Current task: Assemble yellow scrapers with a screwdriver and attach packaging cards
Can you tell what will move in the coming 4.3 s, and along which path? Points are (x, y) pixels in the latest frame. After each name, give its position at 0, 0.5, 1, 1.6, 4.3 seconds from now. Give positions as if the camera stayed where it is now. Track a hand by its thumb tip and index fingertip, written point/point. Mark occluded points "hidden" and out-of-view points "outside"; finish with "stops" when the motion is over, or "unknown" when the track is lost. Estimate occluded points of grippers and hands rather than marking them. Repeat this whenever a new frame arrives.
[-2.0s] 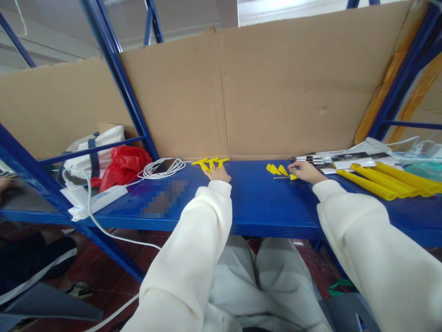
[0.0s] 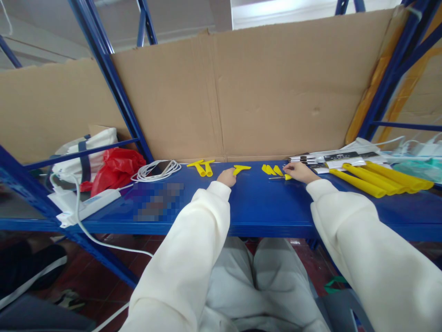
yellow T-shaped scraper handle: (238, 171) (240, 174) (243, 176) stops
left hand: (234, 176)/(237, 171) (234, 179)/(235, 173) (240, 179)/(241, 173) stops
right hand: (285, 170)/(281, 171) (285, 169)/(280, 171) (287, 171)/(281, 173) (293, 172)/(288, 175) (291, 168)/(301, 167)

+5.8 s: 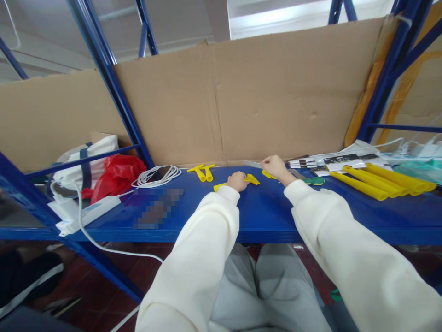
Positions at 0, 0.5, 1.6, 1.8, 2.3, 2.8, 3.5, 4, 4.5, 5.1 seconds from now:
metal scraper blade: (253, 164) (252, 175) (255, 172) (256, 172) (254, 173) (255, 173) (262, 179) (263, 179) (263, 177) (256, 173)
left hand: (248, 181)/(246, 178) (244, 179)/(244, 176) (247, 179)/(249, 176) (247, 179)/(249, 175) (248, 180)/(254, 175) (247, 180)/(254, 175) (252, 182)/(259, 179) (252, 182)/(260, 178) (253, 181)/(261, 178) (250, 180)/(257, 174)
right hand: (263, 164)/(259, 165) (259, 179)/(261, 182) (258, 180)/(259, 181) (257, 180)/(260, 180) (254, 180)/(259, 180) (255, 180)/(258, 179) (259, 175)/(261, 175) stops

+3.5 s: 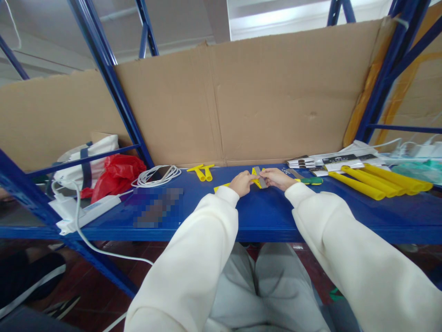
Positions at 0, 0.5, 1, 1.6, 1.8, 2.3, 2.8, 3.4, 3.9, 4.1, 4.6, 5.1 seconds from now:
right hand: (258, 175)/(260, 175) (257, 175)/(261, 176) (258, 175)/(260, 176) (255, 177)/(259, 176) (256, 179)/(260, 178) (255, 179)/(259, 178) (256, 177)/(259, 178) (280, 173)/(280, 172) (275, 175)/(277, 172) stops

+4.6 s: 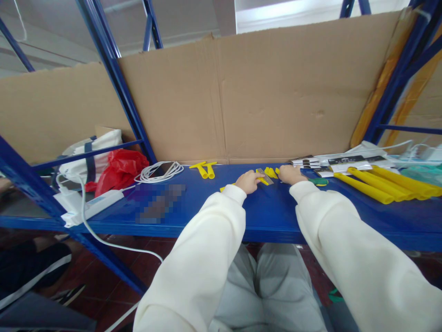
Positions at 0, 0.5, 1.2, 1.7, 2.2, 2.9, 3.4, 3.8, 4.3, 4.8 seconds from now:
yellow scraper clamp plate: (278, 172) (277, 170) (279, 163) (276, 167) (267, 172) (264, 176) stops
left hand: (259, 181)/(264, 176) (259, 180)/(264, 176) (259, 182)/(264, 177) (258, 182)/(262, 172) (258, 182)/(258, 170) (258, 181)/(259, 168) (258, 182)/(259, 169) (258, 181)/(258, 169) (259, 182)/(262, 171) (259, 181)/(265, 177)
right hand: (279, 174)/(279, 172) (281, 175)/(280, 173) (283, 159)/(282, 160) (274, 166)/(270, 167) (262, 169)/(268, 171) (259, 172)/(264, 175) (260, 173)/(268, 175) (258, 174)/(268, 176) (276, 167)/(273, 165) (292, 172)/(288, 170)

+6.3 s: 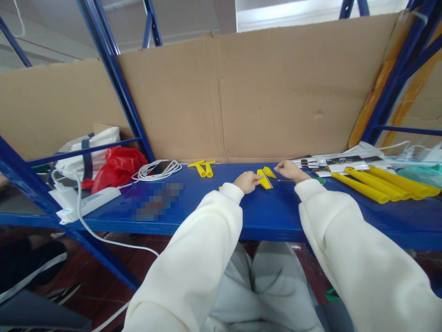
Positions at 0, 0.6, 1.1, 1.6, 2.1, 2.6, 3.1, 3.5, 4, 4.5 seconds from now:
yellow T-shaped scraper handle: (260, 182) (262, 182) (263, 183) (262, 181) (257, 178) (255, 179) (249, 165) (241, 173) (244, 184) (244, 185)
yellow scraper clamp plate: (264, 179) (265, 181) (267, 181) (265, 178) (262, 175) (260, 178) (253, 161) (240, 150) (252, 169) (253, 171)
left hand: (258, 182)/(263, 177) (259, 183)/(264, 181) (261, 183)/(266, 180) (260, 181)/(265, 178) (257, 180)/(260, 169) (253, 181)/(258, 174) (251, 165)/(254, 157) (248, 157)/(244, 157) (257, 178)/(254, 175) (256, 180)/(255, 177)
right hand: (273, 169)/(274, 172) (262, 172)/(264, 174) (263, 173)/(263, 175) (265, 168)/(265, 164) (259, 174)/(259, 167) (258, 175)/(257, 169) (289, 168)/(286, 164) (291, 171)/(288, 170) (287, 172)/(284, 171) (285, 172)/(280, 171)

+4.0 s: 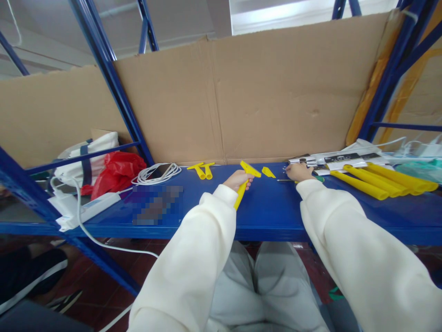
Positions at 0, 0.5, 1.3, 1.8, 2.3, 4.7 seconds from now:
green and yellow screwdriver: (296, 181) (296, 181) (296, 181) (296, 181) (296, 181) (276, 174)
right hand: (287, 171)/(283, 171) (284, 172)/(279, 171) (276, 172)/(273, 174) (257, 175)/(259, 172) (257, 174)/(259, 174) (284, 176)/(288, 172)

